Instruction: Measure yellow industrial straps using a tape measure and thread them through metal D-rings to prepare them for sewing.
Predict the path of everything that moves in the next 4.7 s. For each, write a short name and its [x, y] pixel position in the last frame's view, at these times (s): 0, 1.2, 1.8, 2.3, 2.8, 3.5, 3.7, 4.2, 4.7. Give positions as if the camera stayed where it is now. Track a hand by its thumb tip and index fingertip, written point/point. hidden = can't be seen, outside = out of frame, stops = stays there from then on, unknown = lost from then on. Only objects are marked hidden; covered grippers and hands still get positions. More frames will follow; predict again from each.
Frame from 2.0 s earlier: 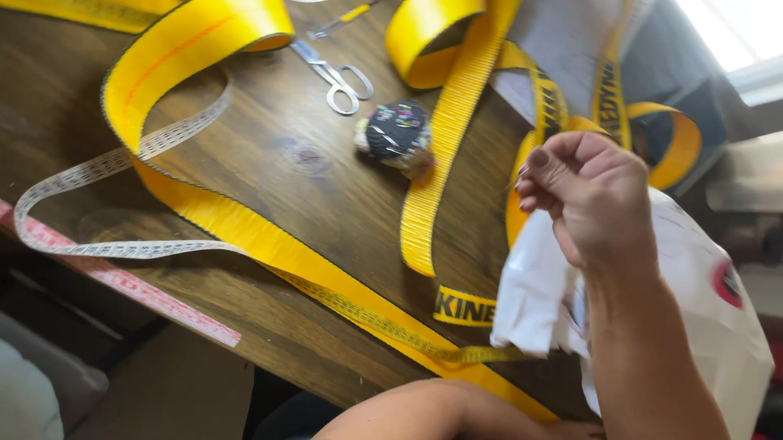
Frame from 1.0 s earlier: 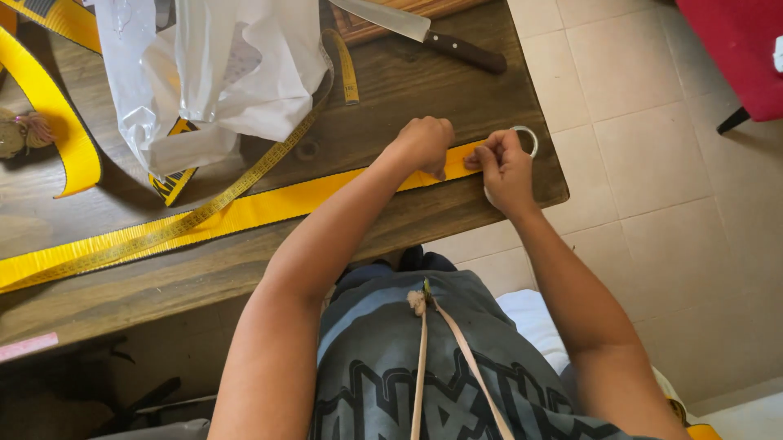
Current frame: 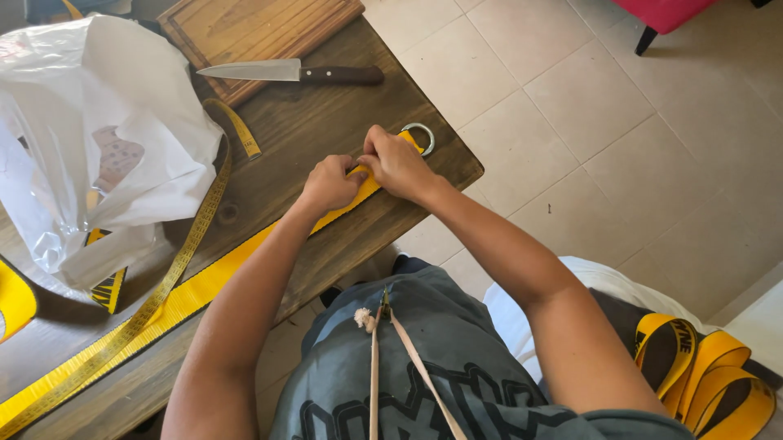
left hand: [363, 175]/[355, 180] [370, 198]/[358, 175] [363, 179]/[363, 176] [366, 180]/[362, 172] [365, 182]/[361, 173] [367, 182]/[359, 172] [364, 182]/[357, 174] [362, 180]/[356, 176] [370, 197]/[350, 169]
right hand: [358, 160]/[368, 154] [356, 168]/[355, 164] [363, 170]/[359, 164] [362, 168]/[360, 168] [374, 143]/[378, 142] [373, 159]/[372, 157] [382, 164]/[377, 164] [366, 172]/[366, 162] [361, 164]/[361, 158]

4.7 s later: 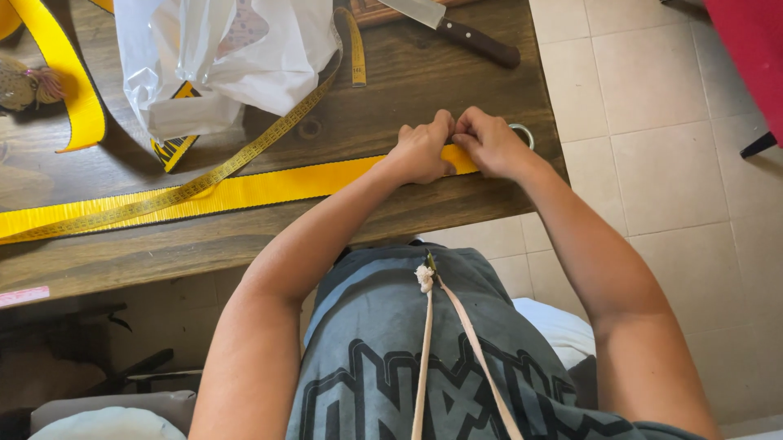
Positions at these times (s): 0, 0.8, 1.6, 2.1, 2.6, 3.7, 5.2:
left hand: [452, 173]/[448, 137] [453, 170]/[452, 145] [456, 177]/[447, 131] [459, 178]/[445, 121] [446, 171]/[444, 142] [449, 153]/[448, 139] [488, 228]/[493, 145]
right hand: [460, 137]/[462, 132] [461, 145]/[459, 147] [457, 143]/[456, 142] [458, 140]/[459, 142] [460, 134]/[459, 138] [495, 146]/[503, 123] [478, 206]/[495, 139]

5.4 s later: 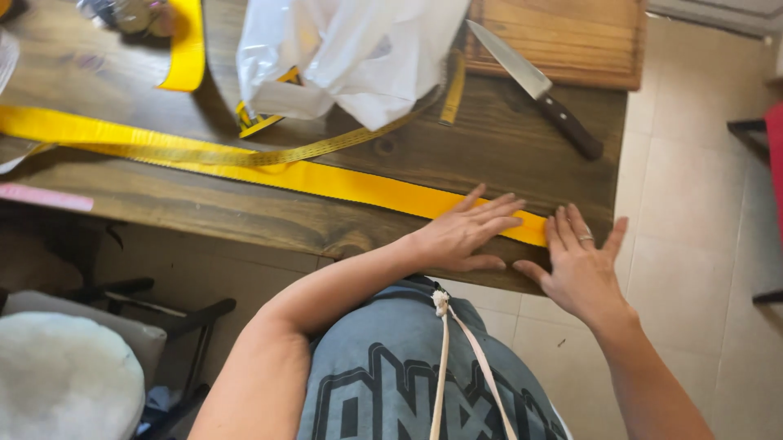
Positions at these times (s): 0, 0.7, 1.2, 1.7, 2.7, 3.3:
long yellow webbing strap: [312, 178] [312, 178] [312, 178] [312, 178] [309, 189] [245, 174]
yellow and white tape measure: [251, 159] [256, 150] [333, 192] [326, 174] [309, 185] [265, 174]
metal D-ring: [570, 236] [570, 236] [570, 236] [570, 236] [627, 245] hidden
left hand: [505, 269]/[522, 220] [300, 139]/[295, 138] [317, 190]/[332, 191] [292, 162]/[325, 175] [281, 181]/[319, 184] [198, 163]/[227, 145]
right hand: [516, 266]/[549, 220] [476, 121]/[475, 116] [523, 242]/[537, 228] [550, 234]/[553, 235] [604, 256]/[615, 255] [284, 228]/[305, 174]

